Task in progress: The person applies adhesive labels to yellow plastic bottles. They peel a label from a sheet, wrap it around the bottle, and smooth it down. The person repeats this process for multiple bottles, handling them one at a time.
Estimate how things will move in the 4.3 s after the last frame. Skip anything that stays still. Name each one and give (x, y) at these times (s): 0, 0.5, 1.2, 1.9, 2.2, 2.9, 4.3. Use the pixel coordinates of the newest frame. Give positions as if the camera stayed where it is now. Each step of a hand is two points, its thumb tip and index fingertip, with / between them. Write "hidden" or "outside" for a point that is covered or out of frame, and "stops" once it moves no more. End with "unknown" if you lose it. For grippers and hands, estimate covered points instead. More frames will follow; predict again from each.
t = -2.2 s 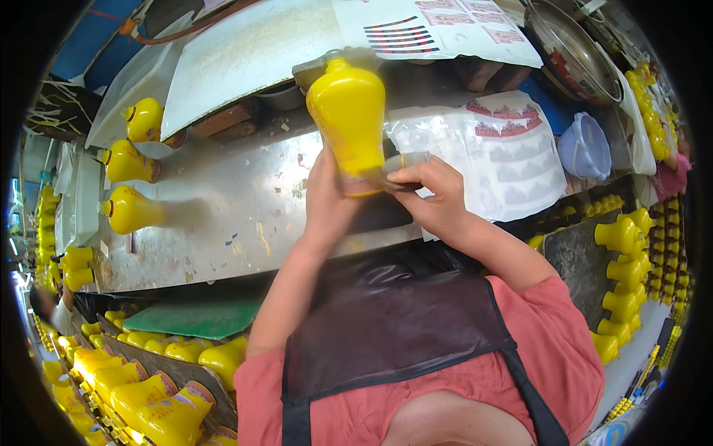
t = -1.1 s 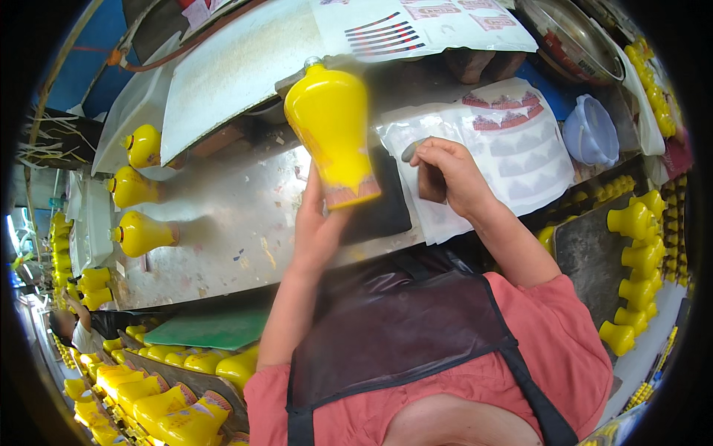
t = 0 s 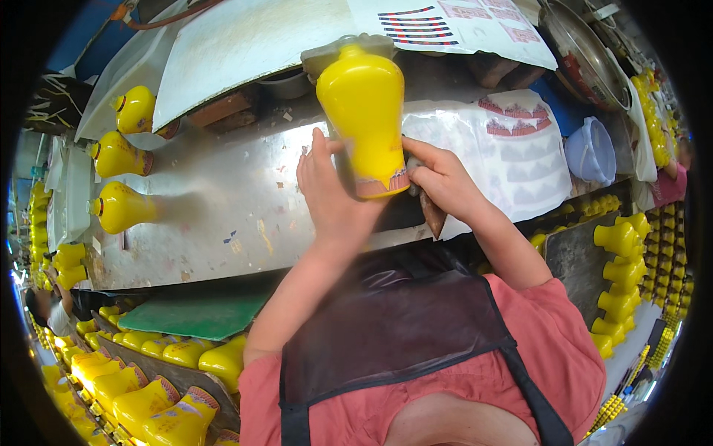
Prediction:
flat brown scraper: (433, 214) (438, 213) (418, 186) (426, 191) (424, 191) (421, 191) (422, 184)
left hand: (396, 184)/(317, 132) (393, 182)/(327, 129) (357, 111)/(311, 80) (356, 119)/(304, 86) (353, 119)/(303, 83) (368, 139)/(303, 89) (373, 156)/(307, 99)
right hand: (415, 169)/(390, 133) (420, 168)/(394, 131) (405, 125)/(406, 73) (410, 133)/(404, 75) (412, 134)/(401, 75) (407, 137)/(402, 76) (394, 154)/(406, 86)

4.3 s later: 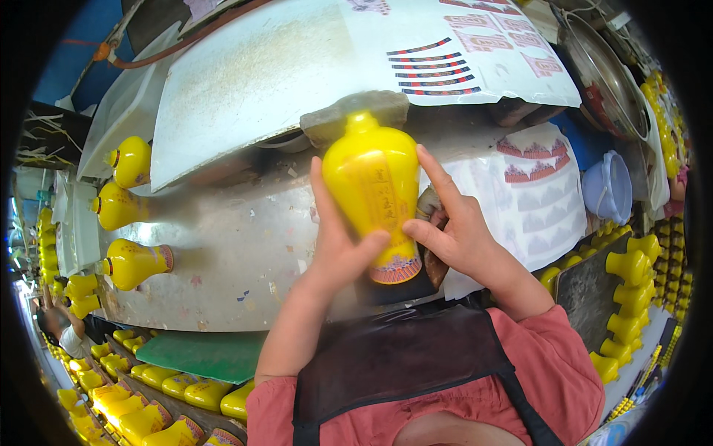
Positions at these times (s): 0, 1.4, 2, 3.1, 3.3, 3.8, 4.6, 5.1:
flat brown scraper: (436, 261) (446, 183) (442, 184) stops
left hand: (386, 232)/(311, 160) (388, 229)/(318, 152) (384, 222)/(325, 145) (384, 225)/(318, 153) (384, 225)/(319, 153) (385, 224)/(319, 149) (346, 198)/(319, 148) (368, 205)/(316, 152)
right hand: (407, 226)/(421, 146) (419, 129)/(369, 107) (416, 124)/(364, 108) (423, 143)/(369, 109) (423, 143)/(369, 109) (420, 133)/(368, 109) stops

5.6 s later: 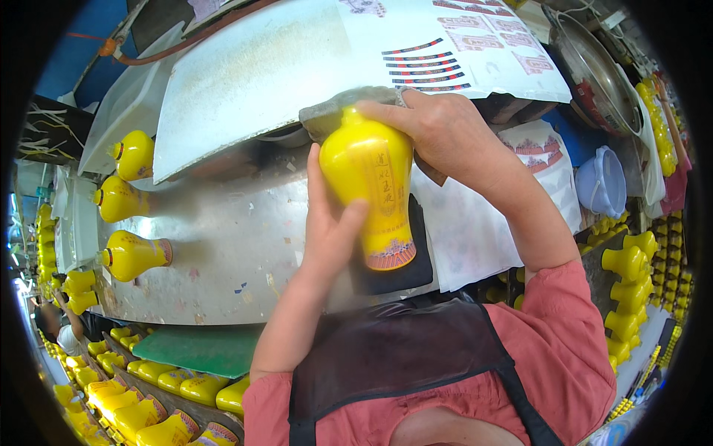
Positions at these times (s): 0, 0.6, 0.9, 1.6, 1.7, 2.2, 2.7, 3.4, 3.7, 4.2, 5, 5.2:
flat brown scraper: (431, 169) (448, 190) (449, 195) (449, 206) (449, 206) (439, 213) (433, 187) (449, 200) (436, 192) (434, 187) (441, 218) (439, 223)
left hand: (365, 197)/(314, 146) (360, 196)/(318, 141) (359, 194)/(323, 140) (357, 192)/(326, 139) (354, 188)/(312, 138) (297, 149)/(341, 131) (292, 151)/(330, 133) (260, 166)/(322, 140) (254, 192)/(313, 144) (268, 192)/(322, 147) (330, 161)/(321, 130) (343, 152)/(327, 121)
right hand: (410, 127)/(364, 105) (412, 131)/(398, 126) (412, 134)/(395, 122) (413, 149)/(394, 121) (413, 148)/(394, 120) (402, 140)/(375, 118) (379, 144)/(374, 116) (407, 142)/(396, 114) (411, 121)/(383, 123) (415, 116)/(391, 136) (405, 148)/(391, 111) (402, 161)/(394, 116)

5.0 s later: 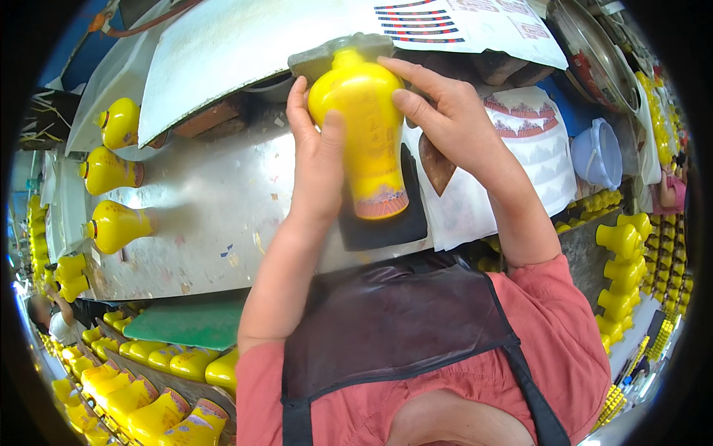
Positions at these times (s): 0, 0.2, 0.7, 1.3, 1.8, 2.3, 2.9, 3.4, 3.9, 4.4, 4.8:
flat brown scraper: (436, 166) (434, 171) (425, 164) (433, 166) (390, 139) (390, 94) (390, 45) (457, 122) (451, 122) (438, 109) (453, 112)
narrow dark blue and red label strip: (429, 40) (429, 40) (429, 40) (429, 40) (429, 40) (429, 40) (429, 40) (429, 40) (419, 42) (427, 41) (400, 57)
left hand: (319, 104)/(311, 79) (333, 97)/(316, 71) (322, 76)/(335, 73) (334, 92)/(326, 71) (333, 111)/(322, 73) (276, 100)/(318, 70) (346, 87)/(336, 73) (310, 90)/(329, 79) (353, 102)/(339, 75) (361, 106)/(345, 72) (337, 44)/(358, 26)
right hand: (398, 94)/(383, 59) (395, 106)/(386, 63) (368, 110)/(381, 67) (385, 105)/(368, 68) (408, 153)/(404, 150) (364, 235)/(361, 228) (408, 25)/(402, 11) (456, 69)/(448, 53) (454, 68)/(450, 38) (434, 55)/(437, 39) (425, 53)/(425, 48)

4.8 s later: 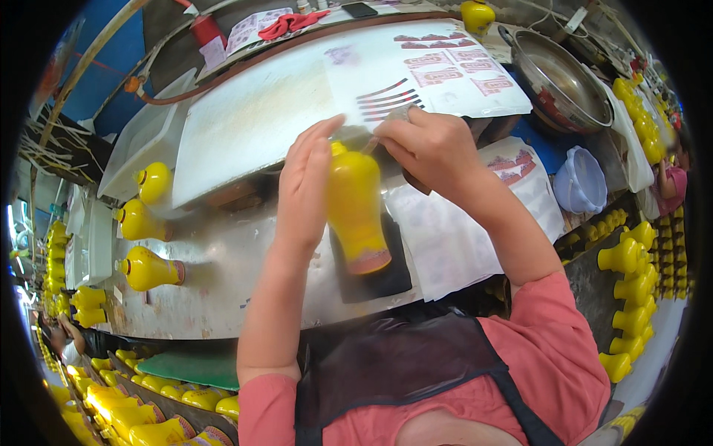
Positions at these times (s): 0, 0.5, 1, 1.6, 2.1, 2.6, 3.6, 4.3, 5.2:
yellow vase-shaped bottle: (355, 205) (352, 211) (352, 211) (353, 207) (360, 221) (360, 223) (361, 232) stops
flat brown scraper: (417, 182) (451, 233) (427, 219) (397, 194) (420, 235) (418, 238) (432, 243) stops
narrow dark blue and red label strip: (369, 145) (359, 172) (349, 177) (340, 154) (356, 183) (354, 186) (353, 207) stops
left hand: (320, 143)/(338, 123) (358, 184)/(359, 177) (335, 180)/(328, 183) (328, 155)/(323, 164) (334, 185)/(328, 188) (333, 187)/(326, 188) (333, 204)/(328, 196) (334, 192)/(338, 184) (333, 216)/(352, 187)
right hand: (390, 137)/(389, 133) (392, 181)/(369, 149) (359, 171)/(371, 181) (357, 150)/(370, 155) (379, 176)/(384, 179) (377, 178)/(383, 180) (372, 200)/(370, 180) (377, 208)/(371, 189) (380, 198)/(376, 183)

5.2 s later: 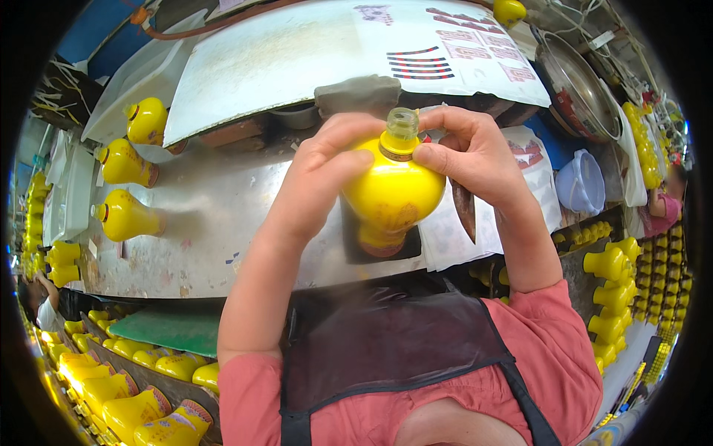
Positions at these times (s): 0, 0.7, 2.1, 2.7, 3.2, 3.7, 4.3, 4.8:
yellow vase-shaped bottle: (392, 185) (402, 189) (388, 184) (385, 173) stops
flat brown scraper: (463, 207) (459, 223) (446, 203) (443, 195) stops
narrow dark blue and red label strip: (396, 155) (401, 160) (377, 155) (372, 136) (373, 135) (376, 134) stops
left hand: (362, 161)/(383, 135) (403, 135)/(393, 113) (359, 143)/(365, 111) (362, 141)/(359, 96) (372, 141)/(366, 101) (381, 138)/(372, 99) (375, 139)/(367, 95) (377, 134)/(370, 97)
right hand: (416, 150)/(409, 135) (419, 149)/(423, 147) (408, 140)/(403, 129) (401, 125)/(403, 118) stops

